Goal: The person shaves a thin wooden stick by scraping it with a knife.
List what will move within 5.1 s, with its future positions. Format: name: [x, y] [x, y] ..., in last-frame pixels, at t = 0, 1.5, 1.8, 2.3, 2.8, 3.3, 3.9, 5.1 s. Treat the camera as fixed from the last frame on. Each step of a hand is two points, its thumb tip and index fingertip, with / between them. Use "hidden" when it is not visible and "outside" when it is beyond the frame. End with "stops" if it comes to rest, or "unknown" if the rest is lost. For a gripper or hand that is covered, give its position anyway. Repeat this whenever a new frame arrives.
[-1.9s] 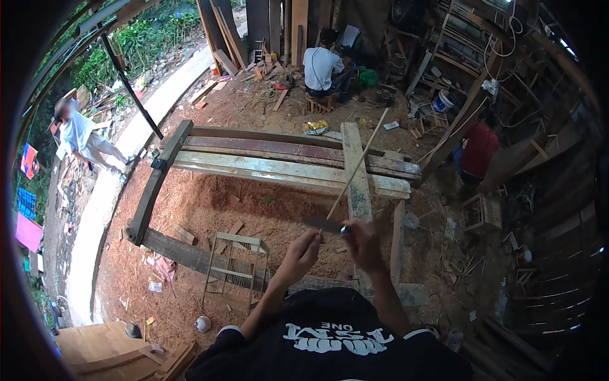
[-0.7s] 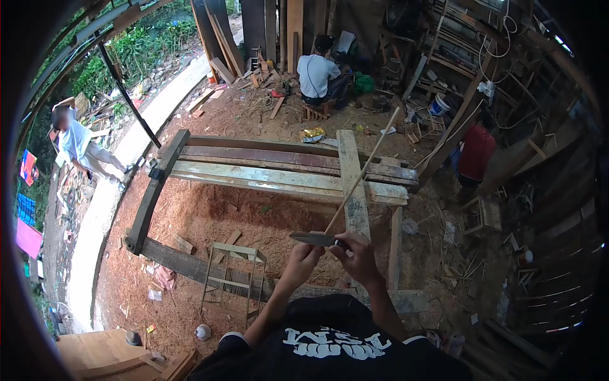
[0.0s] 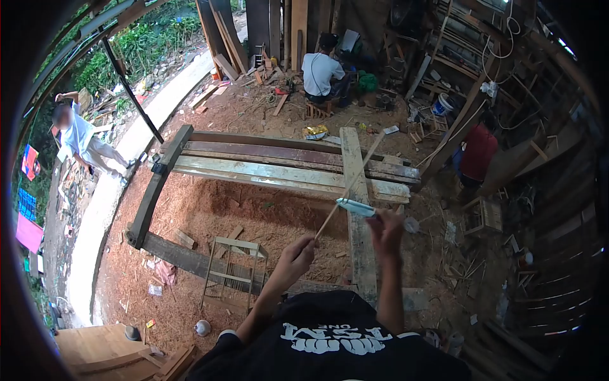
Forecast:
thin wooden stick: [348, 189] [345, 193] [356, 197] [330, 206] [335, 218] [326, 219] [292, 215] [320, 224]
knife: [361, 209] [345, 220] [334, 225] [360, 207] [335, 221] [336, 218] [386, 197] [360, 226]
left hand: [313, 245]/[318, 247] [318, 231]/[325, 234] [325, 233]/[332, 235] [302, 242]/[309, 245] [315, 243]/[322, 244] [306, 239]/[315, 240] [281, 241]/[289, 242] [316, 235]/[321, 233]
right hand: [362, 219]/[373, 216] [349, 231]/[361, 224] [341, 234]/[354, 226] [365, 219]/[376, 217] [340, 230]/[354, 222] [336, 225]/[348, 224] [390, 207]/[396, 209] [348, 225]/[352, 224]

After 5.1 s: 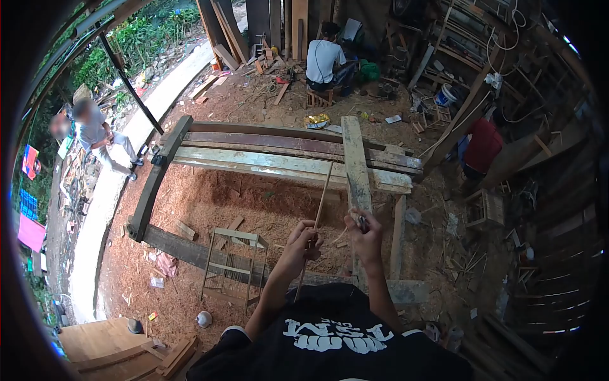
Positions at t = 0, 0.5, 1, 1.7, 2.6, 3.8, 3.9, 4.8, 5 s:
thin wooden stick: [318, 215] [319, 210] [323, 208] [315, 197] [334, 199] [340, 203] [340, 204] [318, 212] [314, 223]
knife: [360, 218] [314, 228] [318, 229] [328, 221] [332, 224] [322, 223] [330, 218] [351, 209] [342, 219]
left hand: [314, 227]/[319, 225] [308, 234]/[312, 222] [305, 237]/[311, 240] [300, 228]/[305, 218] [311, 239]/[312, 242] [317, 231]/[322, 227] [317, 233]/[323, 223] [309, 231]/[313, 217] [317, 229]/[321, 217]
right hand: [347, 216]/[351, 216] [321, 239]/[328, 236] [323, 241]/[335, 229] [330, 230]/[338, 224] [336, 232]/[344, 221] [326, 232]/[334, 221] [331, 228]/[338, 218] [354, 220]/[364, 217] [341, 230]/[351, 221]

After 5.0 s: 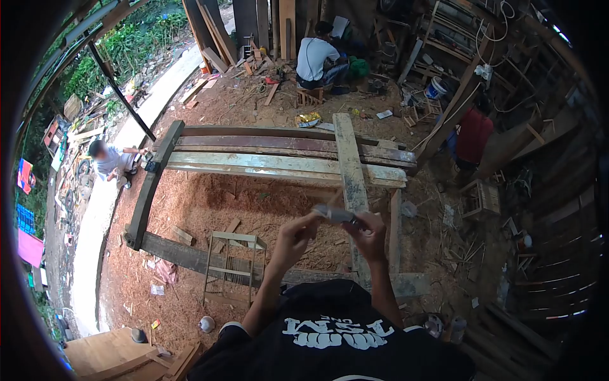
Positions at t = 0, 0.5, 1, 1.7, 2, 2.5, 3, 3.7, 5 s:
thin wooden stick: [313, 220] [310, 228] [310, 223] [304, 221] [306, 214] [322, 207] [322, 217] [297, 226] [303, 217]
knife: [341, 215] [335, 217] [352, 209] [360, 196] [359, 197] [314, 220] [312, 233] [358, 208] [342, 205]
left hand: [316, 226]/[320, 214] [312, 237]/[318, 220] [303, 237]/[308, 222] [294, 234]/[299, 221] [301, 228]/[304, 214] [312, 224]/[318, 217] [311, 235]/[316, 231] [292, 237]/[298, 232] [298, 235]/[302, 223]
right hand: [340, 226]/[349, 217] [338, 225]/[350, 220] [351, 217]/[361, 213] [368, 203]/[375, 204] [362, 209]/[371, 208] [318, 229]/[327, 226] [317, 242]/[327, 235] [362, 216]/[370, 219] [348, 219]/[351, 214]

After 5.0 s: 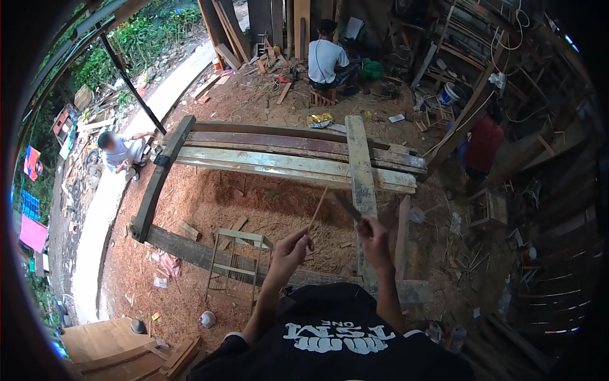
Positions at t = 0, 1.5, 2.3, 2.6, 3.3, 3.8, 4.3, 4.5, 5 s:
thin wooden stick: [312, 221] [318, 216] [331, 222] [328, 212] [305, 202] [320, 215] [317, 240] [309, 239] [309, 216]
knife: [352, 211] [343, 218] [321, 237] [335, 223] [334, 218] [322, 227] [338, 223] [350, 214] [348, 206]
left hand: [306, 239]/[310, 226] [309, 231]/[312, 217] [316, 246]/[323, 228] [314, 236]/[319, 236] [299, 211]/[308, 216] [310, 229]/[317, 231] [308, 250]/[313, 240] [296, 250]/[301, 243] [304, 223]/[312, 216]
right hand: [357, 225]/[360, 219] [350, 229]/[353, 223] [332, 244]/[339, 233] [344, 230]/[352, 221] [341, 227]/[349, 221] [330, 237]/[338, 229] [346, 233]/[355, 223] [353, 225]/[360, 221] [346, 217]/[348, 211]

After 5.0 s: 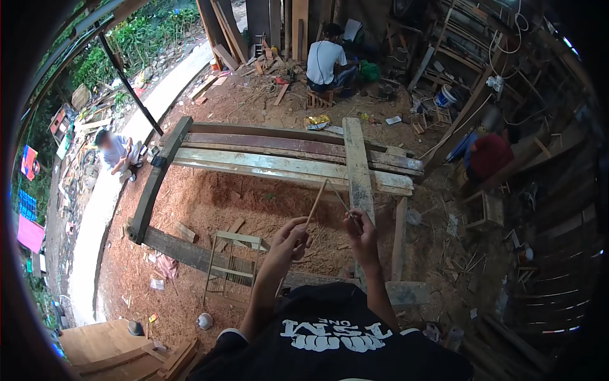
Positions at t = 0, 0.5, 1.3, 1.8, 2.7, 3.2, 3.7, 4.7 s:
thin wooden stick: [308, 219] [325, 223] [308, 173] [353, 184] [324, 232] [329, 166] [333, 160] [338, 189]
knife: [347, 210] [363, 221] [339, 235] [325, 247] [400, 207] [355, 227] [327, 223] [360, 204]
left hand: [304, 226]/[312, 219] [313, 227]/[316, 221] [324, 236]/[329, 234] [324, 252]/[329, 254] [300, 270]/[305, 274] [314, 225]/[321, 225] [316, 221]/[322, 220] [307, 250]/[312, 255]
right hand: [345, 220]/[347, 214] [353, 223]/[356, 229] [333, 254]/[331, 255] [334, 259]/[339, 252] [406, 221]/[411, 216] [356, 231]/[352, 230] [334, 234]/[338, 226] [365, 214]/[375, 211]

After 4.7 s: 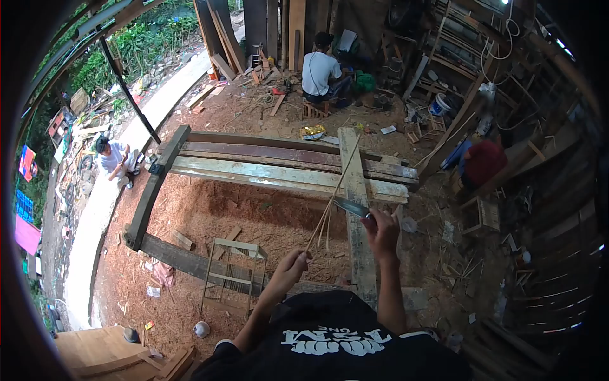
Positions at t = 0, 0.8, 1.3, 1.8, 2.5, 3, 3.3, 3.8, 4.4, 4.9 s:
thin wooden stick: [334, 194] [345, 218] [329, 239] [317, 225] [326, 245] [319, 238] [310, 227] [297, 209] [332, 211] [337, 181]
knife: [356, 209] [332, 240] [340, 236] [342, 243] [339, 230] [324, 230] [327, 216] [333, 204] [355, 196] [315, 219]
left hand: [305, 254]/[310, 259] [326, 250]/[334, 252] [308, 270]/[315, 271] [305, 254]/[311, 251] [309, 265]/[315, 261] [315, 246]/[322, 241] [304, 235]/[311, 233] [294, 215]/[301, 212] [316, 224]/[321, 223] [315, 228]/[320, 230]
right hand: [361, 218]/[371, 216] [335, 250]/[347, 241] [352, 244]/[361, 239] [345, 255]/[355, 246] [342, 244]/[353, 235] [331, 243]/[343, 231] [334, 224]/[343, 218] [335, 211]/[342, 213] [351, 196]/[345, 192] [320, 228]/[327, 225]

